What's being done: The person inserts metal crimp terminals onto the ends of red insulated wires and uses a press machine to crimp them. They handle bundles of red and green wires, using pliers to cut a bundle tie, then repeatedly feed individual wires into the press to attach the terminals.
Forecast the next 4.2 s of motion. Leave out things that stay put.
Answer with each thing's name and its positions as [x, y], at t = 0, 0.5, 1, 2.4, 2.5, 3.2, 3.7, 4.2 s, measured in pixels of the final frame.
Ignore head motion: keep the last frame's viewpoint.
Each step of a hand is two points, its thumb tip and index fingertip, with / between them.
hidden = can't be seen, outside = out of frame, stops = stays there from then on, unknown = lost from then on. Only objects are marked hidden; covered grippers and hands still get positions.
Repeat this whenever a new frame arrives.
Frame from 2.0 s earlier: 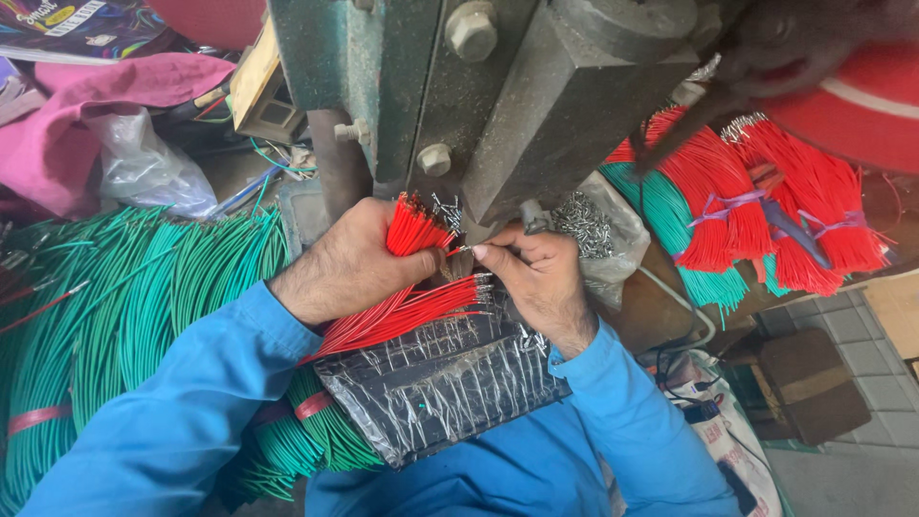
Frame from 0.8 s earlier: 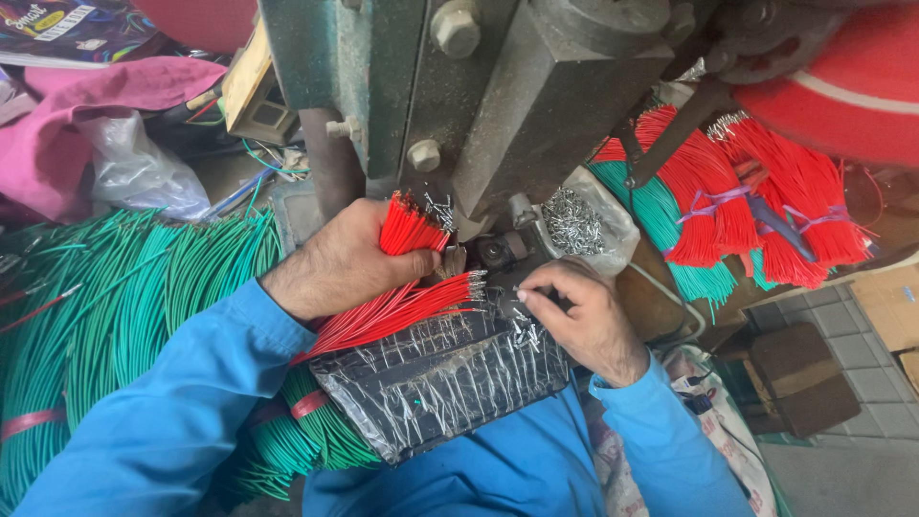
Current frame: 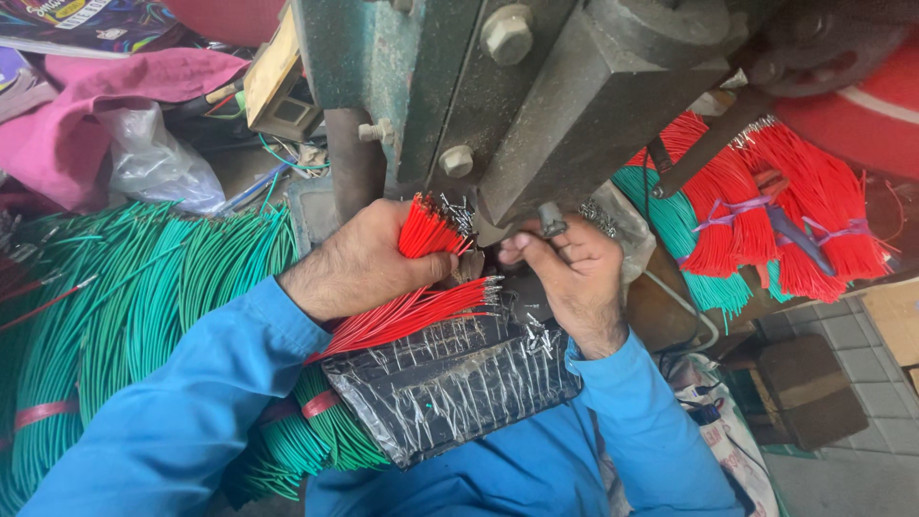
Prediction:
small metal crimp terminal: [510, 244] [477, 250] [475, 248] [475, 248] [476, 248] hidden hidden hidden
right hand: [522, 243]/[520, 233] [488, 254]/[484, 249] [489, 256]/[482, 249] [487, 251]/[483, 249] [487, 251]/[483, 249] [538, 294]/[527, 279] [553, 300]/[551, 293] [545, 301]/[542, 292]

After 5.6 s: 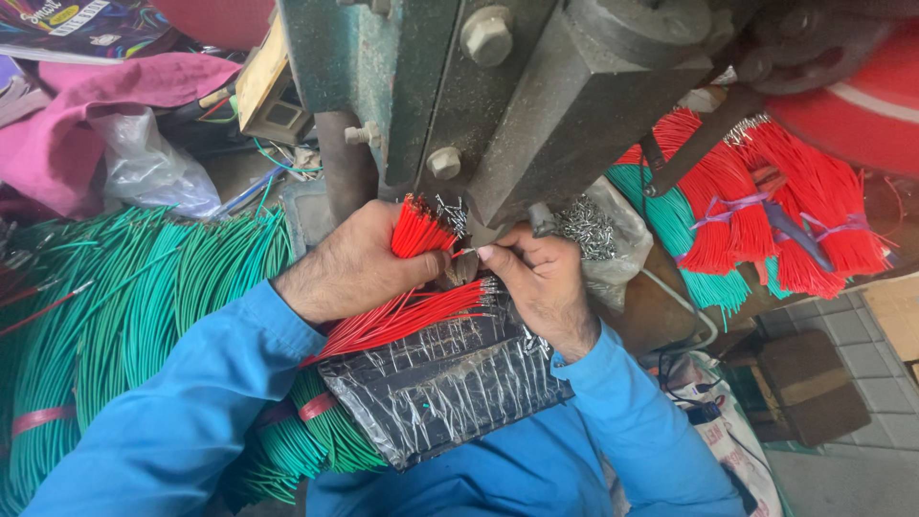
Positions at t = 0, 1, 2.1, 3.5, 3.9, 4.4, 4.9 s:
small metal crimp terminal: hidden hidden hidden hidden [532, 262] [472, 251] [472, 250]
right hand: [486, 254]/[482, 256] [539, 304]/[535, 290] [494, 251]/[488, 250] [525, 327]/[530, 310] [543, 262]/[536, 251] [485, 254]/[480, 249] [489, 264]/[482, 255]

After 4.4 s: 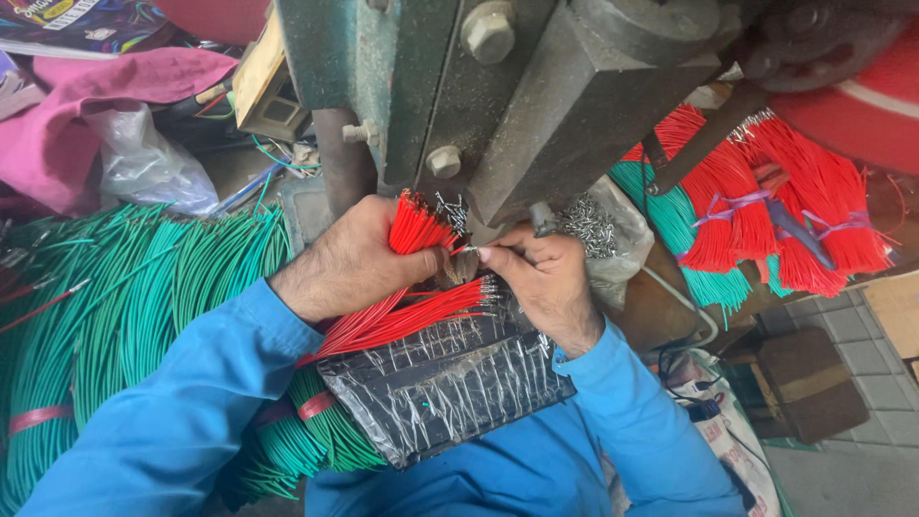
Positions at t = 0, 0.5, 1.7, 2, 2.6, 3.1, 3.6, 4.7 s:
left hand: [434, 263]/[447, 249] [440, 266]/[446, 252] [435, 261]/[442, 248] [434, 262]/[440, 247] [442, 267]/[447, 251] [442, 264]/[444, 256] [442, 263]/[447, 255] [451, 273]/[454, 265]
right hand: [485, 252]/[480, 247] [490, 262]/[482, 252] [488, 254]/[485, 250] [488, 252]/[485, 250] [532, 298]/[526, 281] [514, 251]/[507, 240] [490, 252]/[486, 249] [547, 290]/[537, 272]

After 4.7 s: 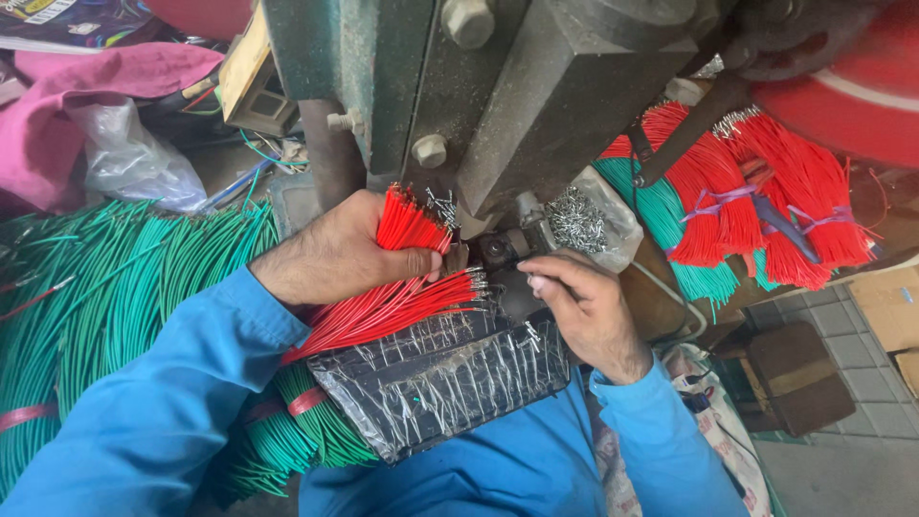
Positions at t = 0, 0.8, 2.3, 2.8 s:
right hand: [538, 285]/[528, 268] [480, 248]/[473, 243] [535, 281]/[534, 273] [530, 257]/[522, 246]

